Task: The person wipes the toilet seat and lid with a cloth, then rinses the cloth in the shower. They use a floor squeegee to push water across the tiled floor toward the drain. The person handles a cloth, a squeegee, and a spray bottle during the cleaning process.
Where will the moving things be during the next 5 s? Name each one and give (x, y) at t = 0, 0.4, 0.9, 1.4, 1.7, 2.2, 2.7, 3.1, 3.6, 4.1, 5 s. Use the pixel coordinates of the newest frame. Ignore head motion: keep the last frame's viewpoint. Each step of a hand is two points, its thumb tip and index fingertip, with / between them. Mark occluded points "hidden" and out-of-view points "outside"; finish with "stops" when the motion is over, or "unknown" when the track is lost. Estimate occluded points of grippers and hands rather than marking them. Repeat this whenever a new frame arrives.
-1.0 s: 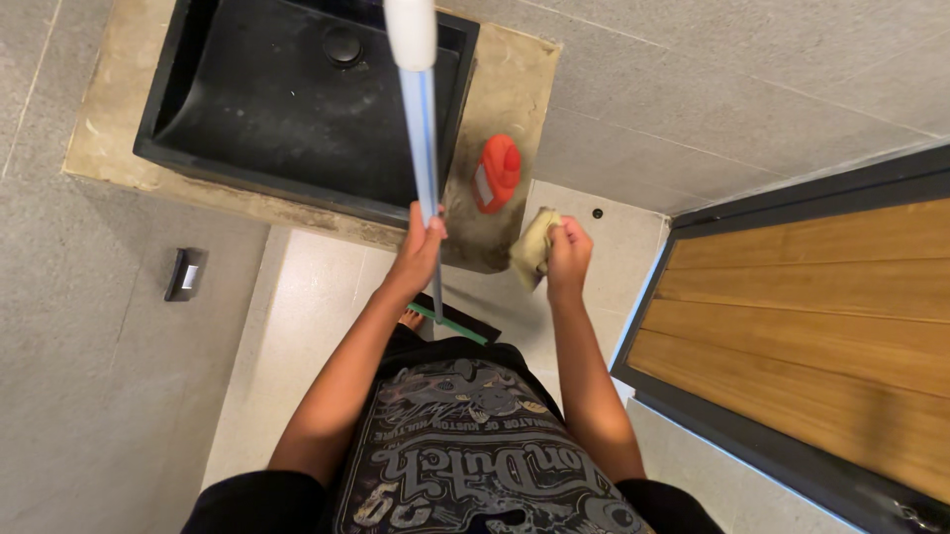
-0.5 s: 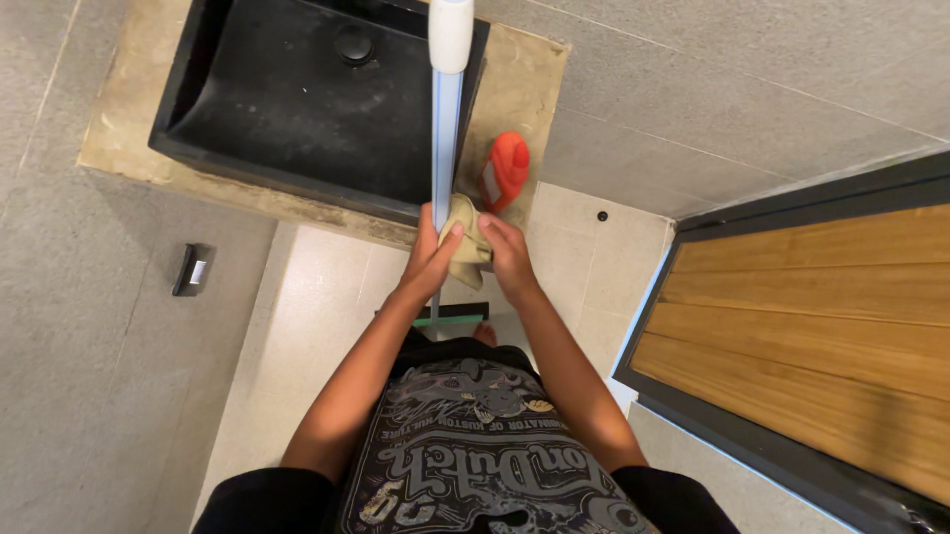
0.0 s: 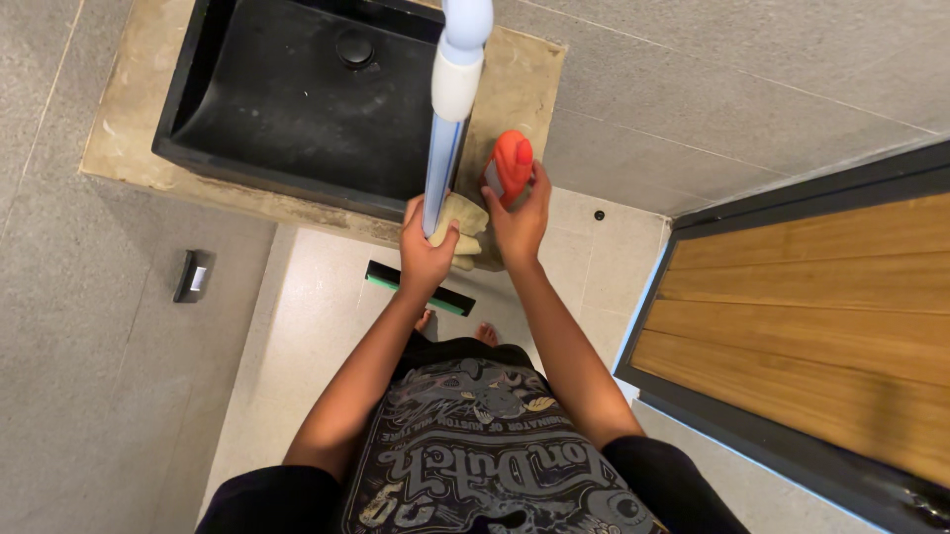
long-handled floor squeegee: (436, 193) (455, 195) (558, 248) (689, 372) (746, 417) (792, 423) (779, 468) (751, 467) (785, 478) (860, 440) outside
yellow cloth: (463, 228) (478, 229) (561, 298) (679, 415) (732, 463) (781, 476) (775, 506) (748, 508) (768, 527) (852, 485) outside
red cleaner bottle: (509, 168) (541, 200) (601, 352) (717, 521) outside outside outside outside outside outside outside
wooden door with dark frame: (802, 319) (802, 319) (802, 319) (802, 319) (802, 319) outside outside (933, 416) (682, 180) stops
left hand: (452, 222)/(444, 194) (471, 225)/(465, 201) (567, 286)/(569, 260) (687, 407)/(696, 385) (742, 454)/(751, 431) (787, 468)/(795, 449) (780, 498)/(788, 478) (754, 502)/(762, 484) (773, 515)/(786, 504) (857, 473)/(867, 461) outside
right hand: (487, 188)/(535, 162) (528, 222)/(552, 200) (586, 354)/(638, 356) (718, 516)/(744, 525) outside outside outside outside outside outside outside

